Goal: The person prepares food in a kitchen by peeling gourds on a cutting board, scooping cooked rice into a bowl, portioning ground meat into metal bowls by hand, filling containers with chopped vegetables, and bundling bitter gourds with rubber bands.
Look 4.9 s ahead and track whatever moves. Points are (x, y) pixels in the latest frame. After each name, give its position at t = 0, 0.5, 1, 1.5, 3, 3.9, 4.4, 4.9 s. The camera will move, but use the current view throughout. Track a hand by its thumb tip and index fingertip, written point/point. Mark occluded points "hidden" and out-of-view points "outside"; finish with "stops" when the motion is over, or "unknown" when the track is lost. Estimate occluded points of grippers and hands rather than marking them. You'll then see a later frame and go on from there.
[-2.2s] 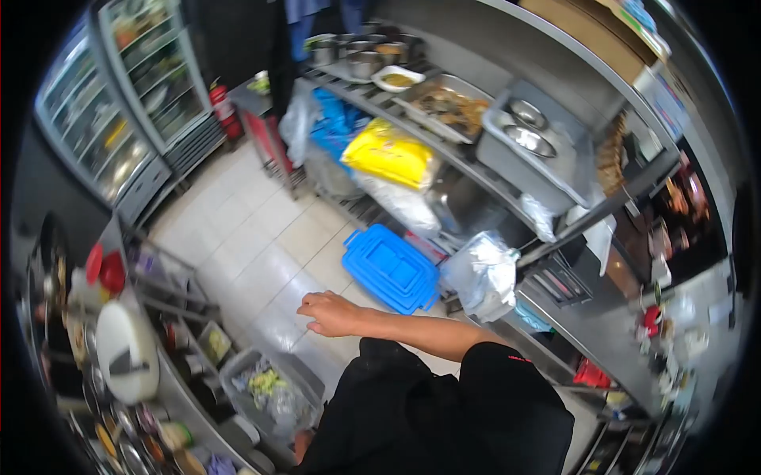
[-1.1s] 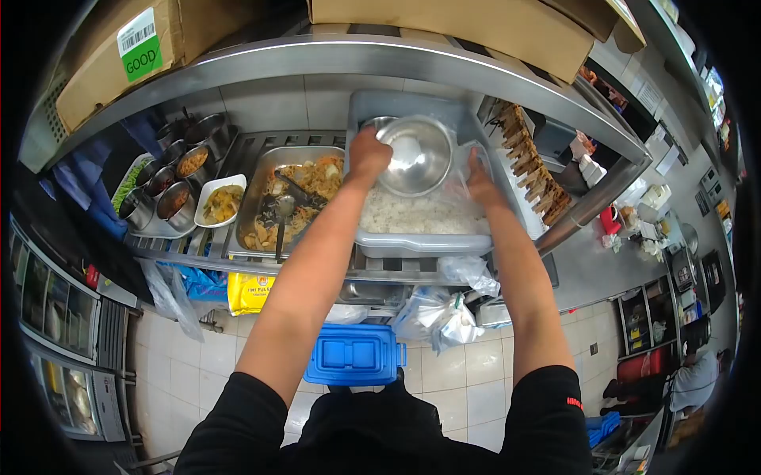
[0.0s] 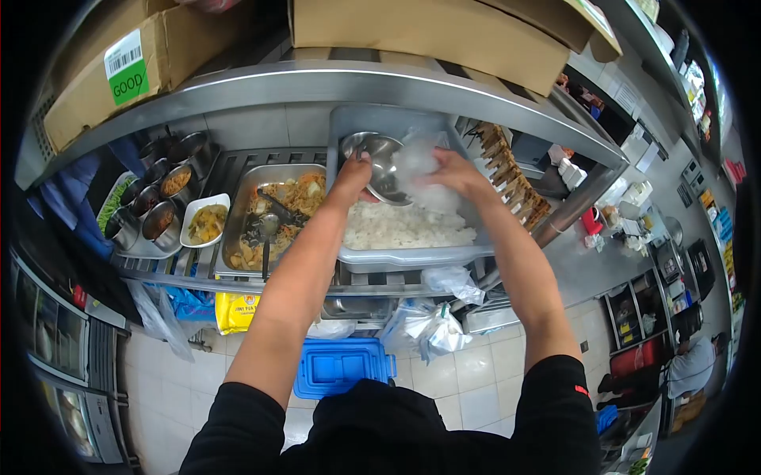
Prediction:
shallow steel rice bowl: (390, 172) (375, 139) (368, 144) (394, 172) (361, 138) (391, 167) (382, 154) (383, 155)
clear plastic sheet: (422, 170) (415, 192) (397, 222) (415, 163) (390, 231) (422, 166) (427, 223) (453, 199)
left hand: (368, 152)/(368, 149) (347, 137)/(360, 141) (342, 139)/(346, 141) (369, 143)/(374, 153) (328, 134)/(334, 134) (366, 145)/(371, 151) (350, 140)/(360, 144) (352, 141)/(360, 145)
right hand: (415, 183)/(419, 155) (401, 194)/(406, 175) (400, 230)/(391, 214) (396, 159)/(401, 144) (377, 246)/(368, 222) (410, 151)/(414, 141) (432, 244)/(433, 218) (449, 181)/(455, 175)

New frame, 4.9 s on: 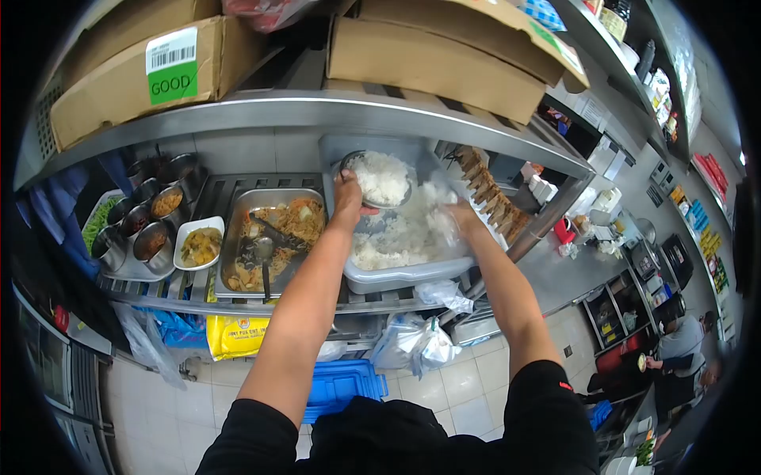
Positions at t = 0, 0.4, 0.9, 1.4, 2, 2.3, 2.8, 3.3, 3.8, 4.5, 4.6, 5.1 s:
shallow steel rice bowl: (376, 179) (388, 189) (384, 195) (375, 178) (390, 189) (387, 202) (389, 193) (376, 177) (388, 184) (387, 204) (388, 194) (301, 189)
clear plastic sheet: (438, 218) (417, 180) (408, 183) (409, 244) (417, 185) (402, 185) (418, 186) (398, 253) (429, 190) (399, 193) (425, 193) (407, 219)
left hand: (349, 166)/(354, 170) (361, 170)/(373, 180) (361, 173)/(368, 180) (345, 166)/(355, 171) (362, 170)/(378, 179) (366, 177)/(373, 185) (363, 171)/(367, 178) (345, 172)/(353, 172) (357, 169)/(363, 173) (366, 174)/(372, 180) (361, 172)/(372, 178) (250, 202)/(278, 187)
right hand: (434, 202)/(438, 196) (433, 154)/(418, 155) (402, 172)/(392, 156) (406, 251)/(403, 234) (423, 156)/(416, 158) (396, 176)/(392, 180) (435, 157)/(423, 158) (404, 273)/(397, 261) (438, 158)/(435, 153) (393, 179)/(396, 161) (429, 168)/(430, 151) (446, 215)/(446, 206)

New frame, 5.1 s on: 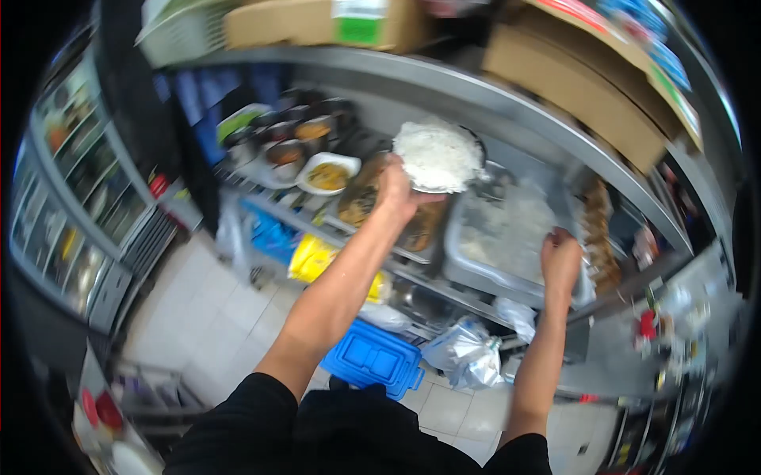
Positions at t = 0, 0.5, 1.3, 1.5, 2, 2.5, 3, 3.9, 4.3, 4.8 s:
shallow steel rice bowl: (439, 158) (165, 253) (81, 329) (79, 338) (81, 385) (73, 399) hidden hidden hidden hidden
left hand: (392, 150)/(420, 150) (162, 275)/(168, 263) (89, 353)/(92, 347) (84, 360)/(88, 356) (85, 395)/(88, 397) (81, 411)/(84, 412) unknown
right hand: (553, 237)/(556, 230) (188, 245)/(202, 222) (88, 307)/(91, 312) (81, 318)/(84, 322) (72, 348)/(74, 349) (65, 389)/(68, 391) unknown

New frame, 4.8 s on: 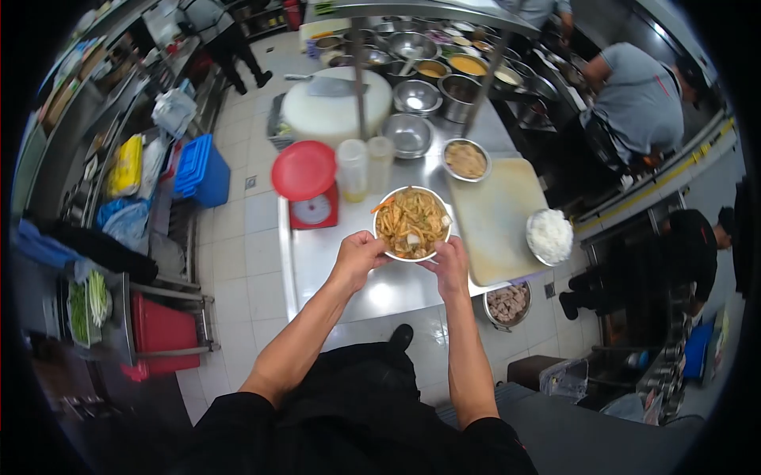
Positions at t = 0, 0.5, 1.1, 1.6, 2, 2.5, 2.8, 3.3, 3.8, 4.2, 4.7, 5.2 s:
white paper bowl of stir-fry: (411, 223) (213, 228) (175, 162) (194, 89) (213, 52) (252, 24) (265, 13) (268, 7) (237, 17) (214, 26) (199, 32) (194, 30)
metal tongs: hidden hidden hidden hidden hidden hidden (394, 19) outside (232, 7) (209, 15) (207, 15) (199, 15)
left hand: (384, 244)/(381, 244) (207, 317)/(196, 294) (154, 175)/(161, 169) (176, 93)/(186, 94) (198, 53)/(208, 53) (239, 22)/(248, 24) (254, 11)/(261, 14) (256, 6)/(261, 9) (226, 18)/(231, 21) (204, 28)/(208, 32) (192, 34)/(193, 37) (190, 31)/(190, 35)
right hand: (438, 242)/(439, 242) (208, 248)/(221, 238) (175, 164)/(185, 160) (201, 87)/(205, 92) (263, 74)/(266, 71) (354, 16)/(358, 16) (391, 21)/(395, 22) outside (238, 2)/(238, 1) (214, 10)/(215, 9) (212, 10)/(213, 10) (205, 11)/(205, 11)

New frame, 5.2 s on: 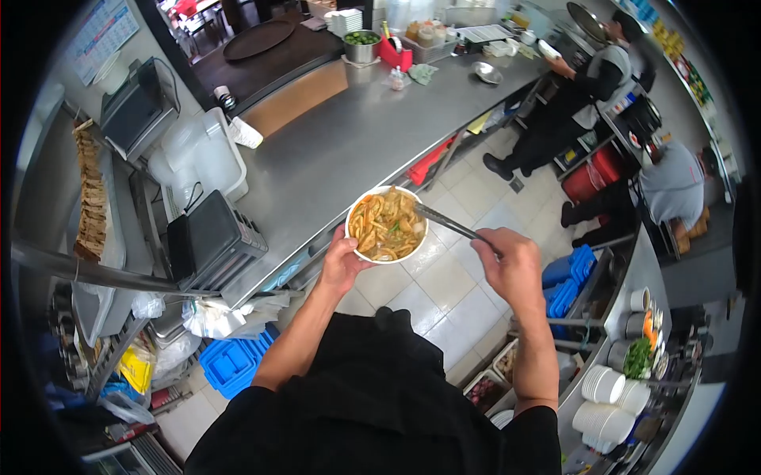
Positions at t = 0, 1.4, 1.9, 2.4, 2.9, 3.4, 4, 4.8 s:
white paper bowl of stir-fry: (386, 226) (377, 107) (373, 99) (372, 100) (372, 100) (372, 100) (372, 100) hidden
metal tongs: (448, 223) (395, 94) (391, 90) (394, 86) (393, 89) (371, 88) (423, 116) outside
left hand: (355, 241)/(362, 220) (359, 111)/(359, 109) (349, 102)/(354, 106) (373, 155)/(377, 168) (398, 200)/(393, 213) (398, 205)/(395, 215) (391, 212)/(387, 215) (423, 390)/(420, 382)
right hand: (476, 245)/(480, 238) (410, 104)/(409, 102) (402, 97)/(403, 97) (405, 93)/(408, 96) (404, 97)/(406, 100) (379, 95)/(382, 98) (422, 140)/(432, 135) outside

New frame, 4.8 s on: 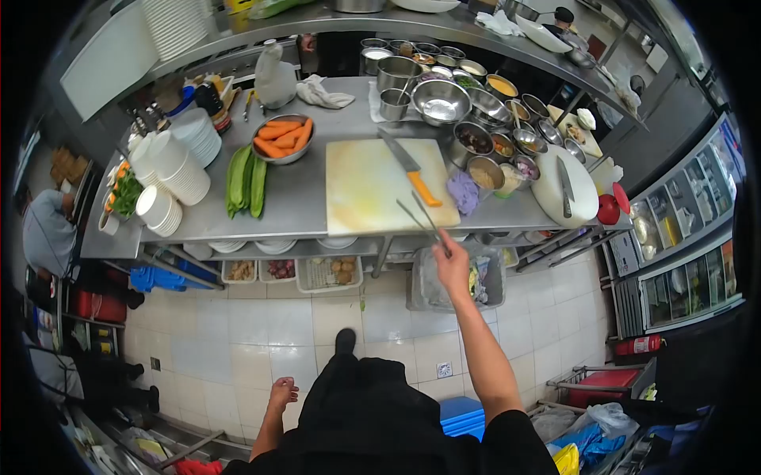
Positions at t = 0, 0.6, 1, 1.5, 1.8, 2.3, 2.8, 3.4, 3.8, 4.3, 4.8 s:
metal tongs: (422, 218) (410, 91) hidden hidden hidden hidden hidden hidden hidden hidden hidden
empty steel mixing bowl: (551, 133) (551, 133) (551, 133) (551, 133) (551, 133) (539, 132) (575, 163) (643, 179) (625, 150) (604, 120) (584, 99)
left hand: (291, 379)/(291, 381) (311, 305)/(312, 308) (381, 288)/(378, 299) (611, 262)/(603, 279) (580, 154)/(575, 149) (529, 138)/(527, 136) (574, 177)/(570, 174) (642, 179)/(638, 175) (623, 150)/(622, 149) (606, 123)/(604, 123) (581, 98)/(580, 97)
right hand: (436, 249)/(440, 232) (417, 105)/(416, 94) (486, 155)/(482, 144) (589, 300)/(592, 296) (597, 318)/(598, 318) (617, 281)/(616, 282) (632, 258)/(630, 258) (626, 205)/(623, 204) (622, 186)/(620, 186) (599, 135)/(596, 134) (589, 107)/(588, 108)

